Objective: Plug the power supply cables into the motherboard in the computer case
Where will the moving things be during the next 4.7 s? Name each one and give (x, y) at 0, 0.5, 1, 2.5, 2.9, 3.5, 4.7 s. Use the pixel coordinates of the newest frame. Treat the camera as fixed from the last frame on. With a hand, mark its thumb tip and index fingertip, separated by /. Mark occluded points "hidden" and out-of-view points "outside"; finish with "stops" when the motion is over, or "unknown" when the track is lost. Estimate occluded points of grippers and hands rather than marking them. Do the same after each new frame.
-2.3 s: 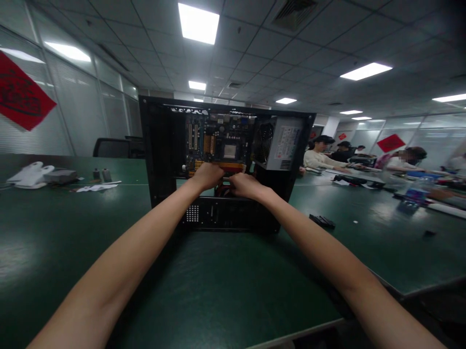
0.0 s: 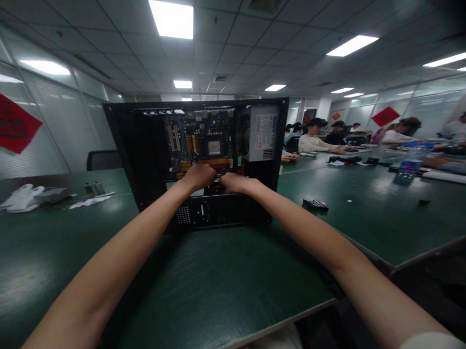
right hand: (224, 193)/(221, 190) (222, 195)/(221, 190) (222, 195)/(221, 191) (222, 195)/(220, 191) (221, 195)/(221, 190) (222, 193)/(221, 189) (222, 183)/(221, 181)

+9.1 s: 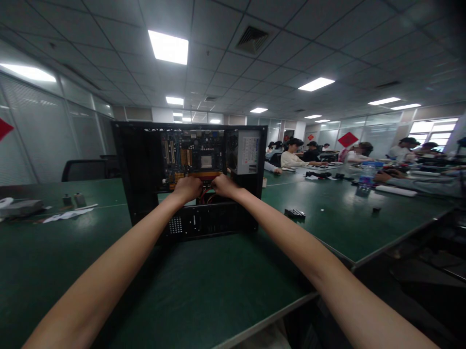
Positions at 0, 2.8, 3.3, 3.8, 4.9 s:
black computer case: (192, 178) hidden hidden (161, 183) (181, 177)

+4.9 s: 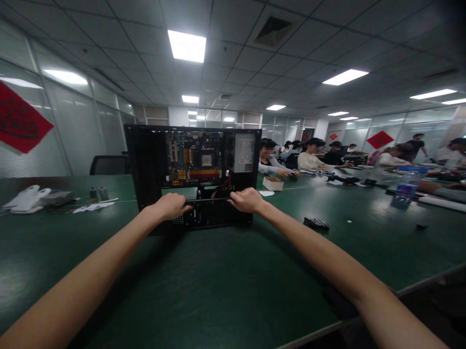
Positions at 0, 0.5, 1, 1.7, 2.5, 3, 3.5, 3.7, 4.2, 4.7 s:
multicolored power cable bundle: (221, 191) (221, 191) (214, 193) (207, 181) (211, 188) (218, 174) (210, 172) (209, 178) (207, 184) (206, 187)
left hand: (193, 206)/(182, 207) (189, 216)/(179, 220) (200, 188)/(197, 190) (199, 194)/(205, 168) (203, 178)/(211, 158) (202, 164)/(205, 161) (201, 161)/(204, 152) (203, 166)/(206, 161) (203, 173)/(208, 169) (201, 176)/(207, 174)
right hand: (229, 200)/(234, 198) (223, 205)/(235, 205) (207, 208)/(205, 210) (204, 171)/(202, 179) (203, 173)/(208, 179) (215, 153)/(216, 157) (218, 154)/(213, 153) (215, 163)/(207, 160) (212, 168)/(210, 168) (213, 174)/(208, 172)

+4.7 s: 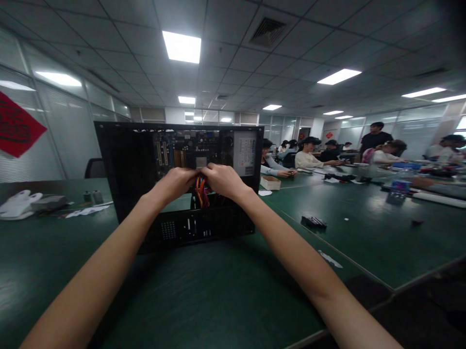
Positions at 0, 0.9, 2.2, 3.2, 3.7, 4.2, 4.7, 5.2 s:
left hand: (197, 177)/(202, 176) (195, 188)/(199, 190) unknown
right hand: (209, 175)/(203, 174) (213, 189)/(212, 188) (213, 194)/(210, 193) (213, 195)/(209, 194) (212, 196)/(209, 194) (208, 192)/(205, 192) (206, 188)/(201, 188) (208, 191)/(205, 191)

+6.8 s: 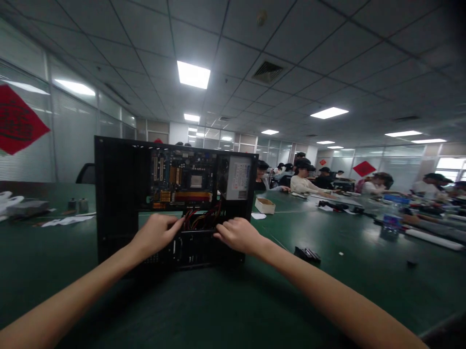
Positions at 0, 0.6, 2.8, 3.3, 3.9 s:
black computer case: (177, 204) (180, 200) (145, 202) (147, 202) (188, 200)
right hand: (215, 229)/(217, 225) (220, 231)/(210, 223) (100, 255)/(111, 244) (161, 251)/(167, 241) (223, 232)/(230, 232)

